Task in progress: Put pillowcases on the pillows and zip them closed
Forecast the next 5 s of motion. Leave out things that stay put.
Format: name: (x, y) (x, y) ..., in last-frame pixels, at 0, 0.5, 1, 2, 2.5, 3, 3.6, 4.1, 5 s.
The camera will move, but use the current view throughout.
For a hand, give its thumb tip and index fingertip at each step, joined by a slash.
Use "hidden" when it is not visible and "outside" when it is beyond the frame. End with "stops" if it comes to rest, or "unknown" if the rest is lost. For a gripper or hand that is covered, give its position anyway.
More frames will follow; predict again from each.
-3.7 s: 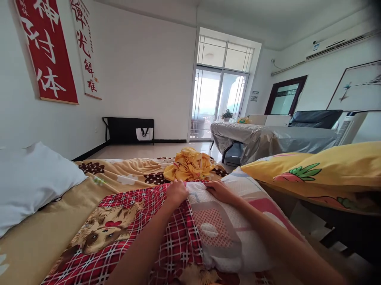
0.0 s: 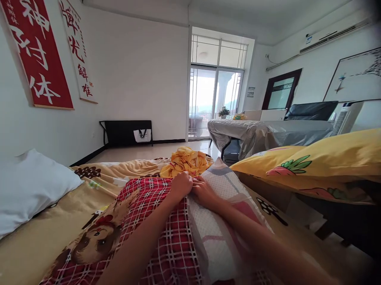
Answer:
red plaid pillowcase: (138, 223) (140, 228) (138, 235) (143, 235) (136, 231) (140, 226) (140, 234) (138, 241) (140, 244)
white pillow with pink and blue pattern: (221, 222) (222, 218) (220, 212) (227, 226) (221, 230) (219, 227) (216, 213) (217, 215) (219, 223)
left hand: (189, 178)/(187, 180) (200, 240)/(190, 239) (194, 255)/(193, 256) (213, 282)/(209, 281) (192, 191)/(184, 185) (194, 180)/(192, 181) (210, 248)/(202, 241) (199, 268)/(198, 269) outside
right hand: (190, 192)/(186, 194) (220, 254)/(207, 227) (221, 237)/(208, 226) (199, 189)/(198, 182) (196, 196)/(196, 200) (190, 198)/(188, 202) (222, 255)/(208, 232) (222, 248)/(207, 238) (208, 196)/(205, 188)

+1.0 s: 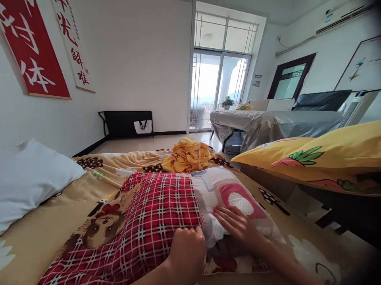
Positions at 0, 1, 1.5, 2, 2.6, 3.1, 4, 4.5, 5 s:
red plaid pillowcase: (143, 223) (148, 223) (140, 219) (144, 215) (144, 222) (143, 228) (145, 231) (142, 224) (143, 223)
white pillow with pink and blue pattern: (225, 202) (230, 215) (225, 219) (223, 216) (220, 204) (222, 205) (223, 212) (223, 223) (226, 225)
left hand: (198, 242)/(197, 242) (216, 267)/(212, 265) (196, 182)/(188, 176) (198, 171)/(196, 171) (214, 236)/(206, 229) (203, 254)/(201, 255) (222, 271)/(217, 275) (213, 255)/(207, 257) (192, 189)/(183, 191)
right hand: (226, 226)/(212, 215) (203, 179)/(201, 172) (200, 187)/(200, 190) (193, 189)/(191, 192) (226, 242)/(213, 221) (226, 236)/(212, 226) (212, 186)/(209, 179) (192, 181)/(194, 186) (199, 186)/(196, 185)

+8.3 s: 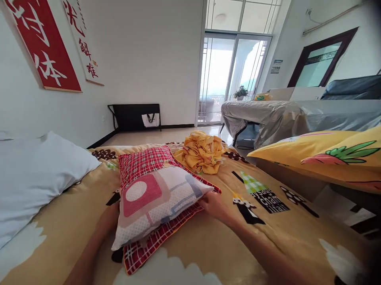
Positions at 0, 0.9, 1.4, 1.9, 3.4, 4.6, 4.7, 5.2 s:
red plaid pillowcase: (148, 166) (152, 178) (150, 174) (152, 173) (148, 169) (142, 172) (142, 175) (142, 176)
white pillow with pink and blue pattern: (158, 198) (160, 229) (155, 217) (159, 217) (170, 205) (161, 217) (160, 219) (160, 222)
left hand: (126, 211)/(128, 211) (98, 233)/(91, 248) (141, 197)/(149, 190) (130, 191)/(136, 189) (142, 194)/(147, 200) (145, 190)/(155, 183) (157, 188)/(161, 191) (161, 188)/(165, 191)
right hand: (200, 204)/(199, 205) (237, 226)/(239, 233) (157, 220)/(167, 200) (127, 239)/(121, 232) (158, 215)/(150, 200) (153, 225)/(150, 201) (156, 224)/(156, 200) (155, 216)/(154, 204)

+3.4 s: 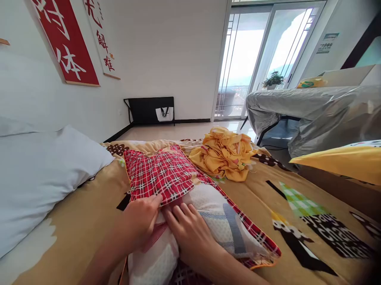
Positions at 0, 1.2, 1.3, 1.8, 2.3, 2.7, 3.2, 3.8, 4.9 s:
red plaid pillowcase: (162, 176) (155, 179) (155, 182) (154, 185) (157, 187) (167, 178) (163, 176) (169, 169) (167, 176)
white pillow with pink and blue pattern: (188, 222) (176, 236) (176, 238) (175, 241) (172, 239) (171, 221) (181, 219) (190, 204) (179, 221)
left hand: (154, 210)/(160, 216) (158, 203)/(170, 195) (173, 201)/(177, 205) (178, 203)/(183, 208) (186, 220)/(192, 218) (142, 214)/(147, 202) (146, 196)/(151, 200) (161, 192)/(164, 197) (172, 204)/(173, 195)
right hand: (174, 238)/(164, 216) (167, 254)/(164, 218) (171, 252)/(171, 217) (169, 239)/(169, 221) (185, 211)/(177, 205) (223, 206)/(211, 193) (164, 234)/(154, 218) (187, 206)/(179, 193) (218, 222)/(217, 200)

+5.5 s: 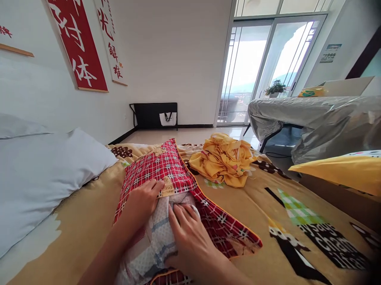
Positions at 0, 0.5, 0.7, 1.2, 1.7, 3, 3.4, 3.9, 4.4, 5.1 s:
red plaid pillowcase: (160, 174) (156, 189) (158, 192) (166, 180) (165, 180) (168, 171) (174, 172) (168, 180) (165, 179) (155, 191)
white pillow with pink and blue pattern: (160, 230) (152, 249) (157, 239) (169, 220) (172, 218) (192, 199) (202, 196) (186, 217) (178, 223) (129, 248)
left hand: (155, 193)/(162, 186) (180, 215)/(182, 215) (189, 231)/(191, 229) (156, 200)/(166, 192) (143, 200)/(149, 202) (172, 211)/(174, 219) (174, 224)/(164, 239) (174, 209)/(180, 196) (168, 199)/(176, 194) (180, 208)/(183, 208)
right hand: (163, 258)/(165, 210) (171, 218)/(166, 217) unknown

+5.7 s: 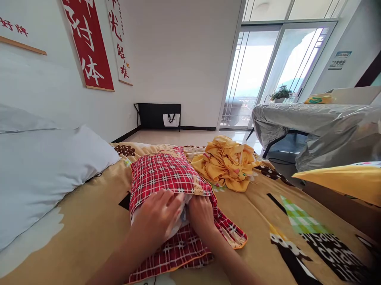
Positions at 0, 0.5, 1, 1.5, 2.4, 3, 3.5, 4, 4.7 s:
red plaid pillowcase: (170, 184) (174, 187) (176, 189) (173, 191) (167, 193) (167, 212) (167, 200) (167, 192) (171, 205)
white pillow with pink and blue pattern: (177, 215) (174, 218) (184, 215) (210, 207) (200, 199) (178, 180) (190, 186) (192, 192) (180, 198)
left hand: (175, 207)/(183, 196) (148, 198)/(160, 192) (155, 211)/(157, 218) (170, 226)/(169, 236) (184, 214)/(192, 197) (151, 187)/(162, 170) (171, 199)/(174, 200) (178, 214)/(177, 216) (144, 236)/(139, 238)
right hand: (190, 201)/(188, 198) (162, 237)/(157, 222) (183, 210)/(178, 207) (179, 206)/(174, 202) (201, 210)/(198, 210) (173, 215)/(172, 201) (181, 212)/(178, 200) (184, 238)/(184, 240) (214, 200)/(218, 200)

